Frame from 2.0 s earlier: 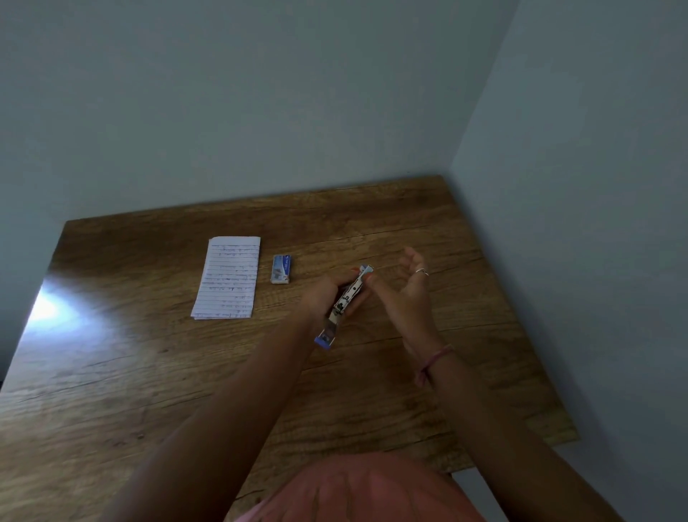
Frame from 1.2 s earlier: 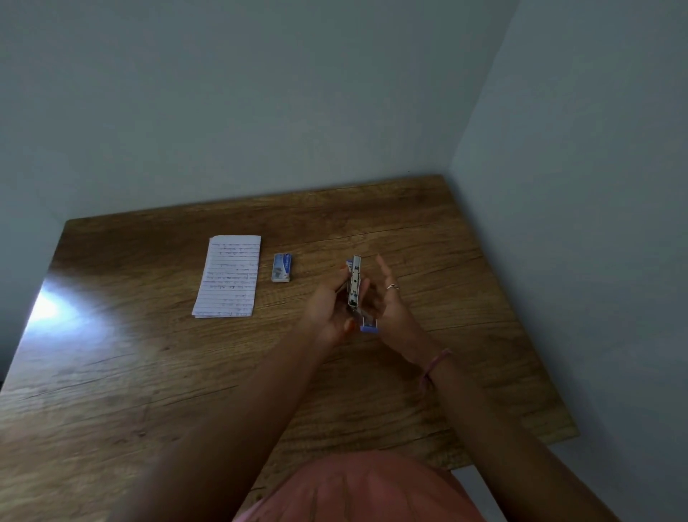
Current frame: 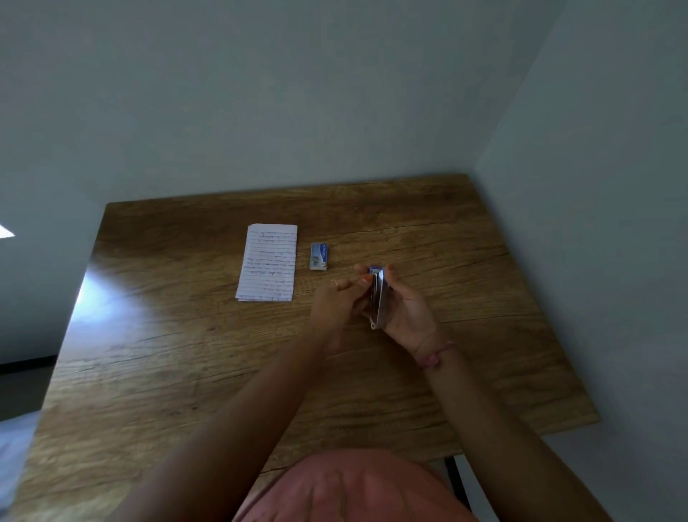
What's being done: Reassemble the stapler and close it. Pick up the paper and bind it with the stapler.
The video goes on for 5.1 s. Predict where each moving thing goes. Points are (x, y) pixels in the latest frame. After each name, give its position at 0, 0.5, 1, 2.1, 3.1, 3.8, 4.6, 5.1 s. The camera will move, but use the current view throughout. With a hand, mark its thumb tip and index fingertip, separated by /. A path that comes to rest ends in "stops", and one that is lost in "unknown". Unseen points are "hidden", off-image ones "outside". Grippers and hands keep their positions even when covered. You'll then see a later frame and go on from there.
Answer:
silver and blue stapler: (378, 297) (377, 311) (374, 314) (371, 251) (367, 263) (367, 263) (366, 255) (369, 279)
handwritten paper sheets: (268, 263) (268, 263) (268, 263) (268, 263) (270, 260) (293, 242) (295, 223) (321, 210)
left hand: (367, 280)/(374, 280) (317, 302)/(319, 295) (309, 303)/(311, 294) (283, 294)/(262, 272) (266, 292)/(253, 270) (263, 286)/(242, 259) (282, 260)/(271, 237) (309, 252)/(299, 229)
right hand: (383, 267)/(355, 270) (365, 275)/(358, 275) (360, 279)/(355, 278) (351, 247)/(378, 236) (290, 282)/(299, 275) (292, 278)/(292, 275) (355, 260)/(374, 246) (372, 265)/(355, 266)

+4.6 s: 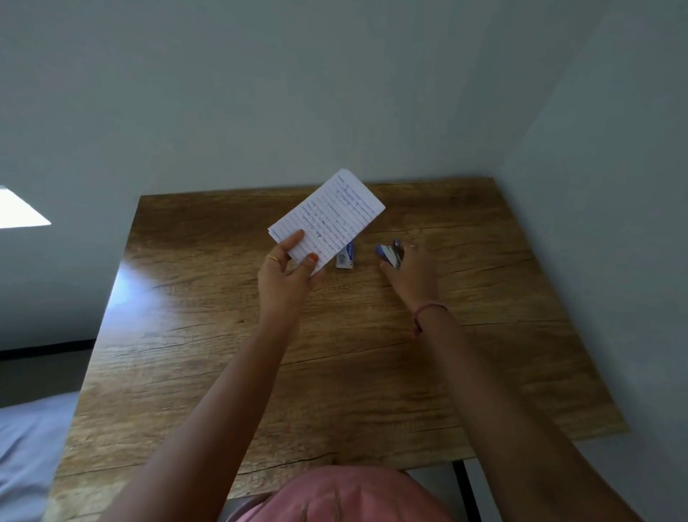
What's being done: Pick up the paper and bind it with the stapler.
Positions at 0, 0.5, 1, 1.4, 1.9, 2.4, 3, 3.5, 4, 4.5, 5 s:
silver and blue stapler: (391, 255) (399, 278) (403, 280) (401, 286) (405, 297) (398, 304) (400, 288) (404, 286) (399, 287) stops
handwritten paper sheets: (327, 221) (355, 209) (382, 223) (394, 226) (399, 230) (393, 235) (383, 233) (374, 237) (367, 236) (364, 233) (361, 230)
left hand: (314, 257)/(304, 234) (343, 250)/(333, 227) (371, 259)/(363, 235) (380, 264)/(373, 239) (413, 276)/(396, 259) (400, 278)/(390, 267) (356, 265)/(364, 255) (378, 268)/(364, 248) (371, 261)/(359, 243) (370, 256)/(357, 238) (410, 258)/(397, 240)
right hand: (381, 260)/(399, 246) (403, 265)/(385, 265) (408, 253)/(382, 249) (400, 258)/(379, 256) (399, 261)/(382, 263) (387, 269)/(377, 269) (399, 260)/(383, 257) (407, 260)/(390, 257) (398, 259)/(384, 258) (397, 255)/(385, 254) (392, 250)/(377, 253)

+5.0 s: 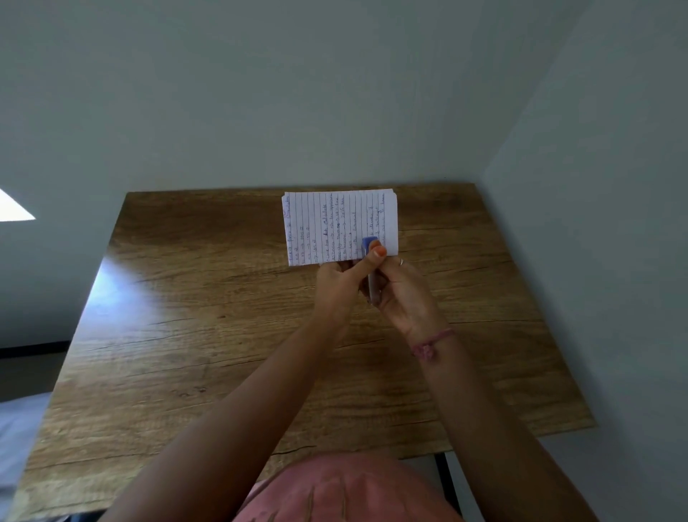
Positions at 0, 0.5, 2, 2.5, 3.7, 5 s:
silver and blue stapler: (372, 281) (370, 278) (372, 240) hidden (387, 274) (387, 274)
handwritten paper sheets: (340, 227) (342, 229) (311, 223) (353, 226) (344, 283) (351, 256)
left hand: (385, 254)/(374, 237) (380, 254)/(370, 242) (315, 247)/(303, 234) (339, 249)/(343, 245) (320, 259)/(332, 252) (362, 297)/(361, 290)
right hand: (369, 246)/(356, 250) (363, 249)/(355, 253) (363, 248)/(389, 243) (365, 246)/(361, 245) (378, 273)/(368, 277) (379, 274)/(379, 255)

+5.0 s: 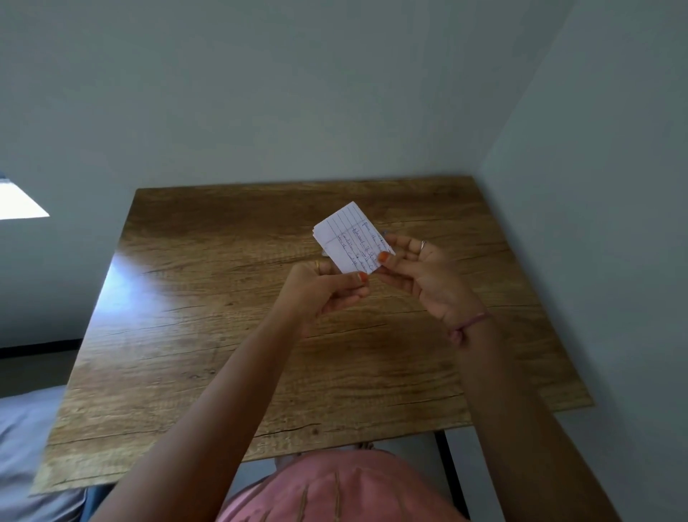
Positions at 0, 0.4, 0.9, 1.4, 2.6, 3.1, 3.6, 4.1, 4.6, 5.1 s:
silver and blue stapler: (385, 243) (385, 243) (385, 243) (385, 243) (371, 216) (376, 204) (375, 206) (367, 213) (361, 221) (357, 213)
handwritten paper sheets: (353, 240) (353, 256) (361, 219) (366, 218) (347, 193) (361, 205) (360, 202) (349, 199) (348, 205) (344, 196)
left hand: (364, 278)/(363, 272) (349, 294)/(350, 284) (371, 261)/(366, 259) (364, 258)/(363, 257) (342, 221)/(340, 223) (349, 232)/(346, 232) (360, 219)/(356, 215) (372, 215)/(369, 215) (366, 219)/(364, 216) (340, 218)/(328, 220)
right hand: (379, 256)/(379, 240) (376, 278)/(372, 270) (366, 253)/(361, 252) (411, 208)/(415, 211) (381, 236)/(367, 237) (385, 214)/(367, 218) (378, 217)/(363, 217) (363, 215)/(351, 218) (357, 221)/(348, 222) (362, 217)/(345, 218)

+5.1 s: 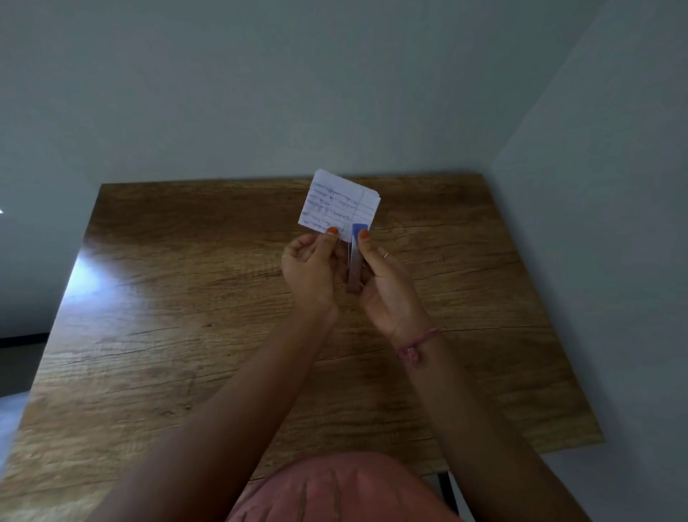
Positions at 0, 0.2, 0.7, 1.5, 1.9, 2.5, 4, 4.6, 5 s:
silver and blue stapler: (355, 259) (372, 263) (390, 269) (378, 273) (377, 276) (372, 277) (389, 273) (377, 259) (365, 253)
handwritten paper sheets: (339, 207) (336, 204) (342, 222) (364, 231) (362, 233) (358, 223) (334, 226) (280, 236) (268, 254)
left hand: (334, 233)/(320, 234) (325, 225)/(316, 220) (349, 230)/(333, 204) (360, 241)/(373, 218) (353, 213)/(357, 179) (379, 248)/(375, 233) (318, 245)/(324, 243) (288, 263)/(260, 245) (272, 273)/(249, 250)
right hand: (360, 236)/(340, 233) (376, 239)/(356, 236) (398, 242)/(371, 248) (374, 248)/(360, 255) (373, 250)/(355, 250) (365, 244)/(353, 242) (383, 267)/(381, 250) (370, 264)/(384, 248) (356, 252)/(372, 240)

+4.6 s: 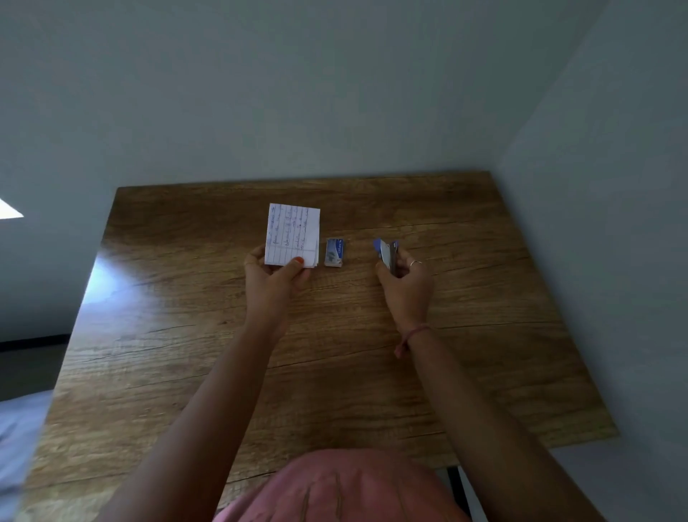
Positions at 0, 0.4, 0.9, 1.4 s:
silver and blue stapler: (387, 256) (375, 251) stops
handwritten paper sheets: (292, 235) (280, 252) (285, 254) (286, 257)
left hand: (301, 260)/(272, 243) (284, 271)/(261, 249) (294, 276)/(278, 254) (296, 290)/(276, 272)
right hand: (380, 262)/(393, 246) (366, 250)/(381, 238) (360, 250)/(385, 237) (361, 266)/(387, 249)

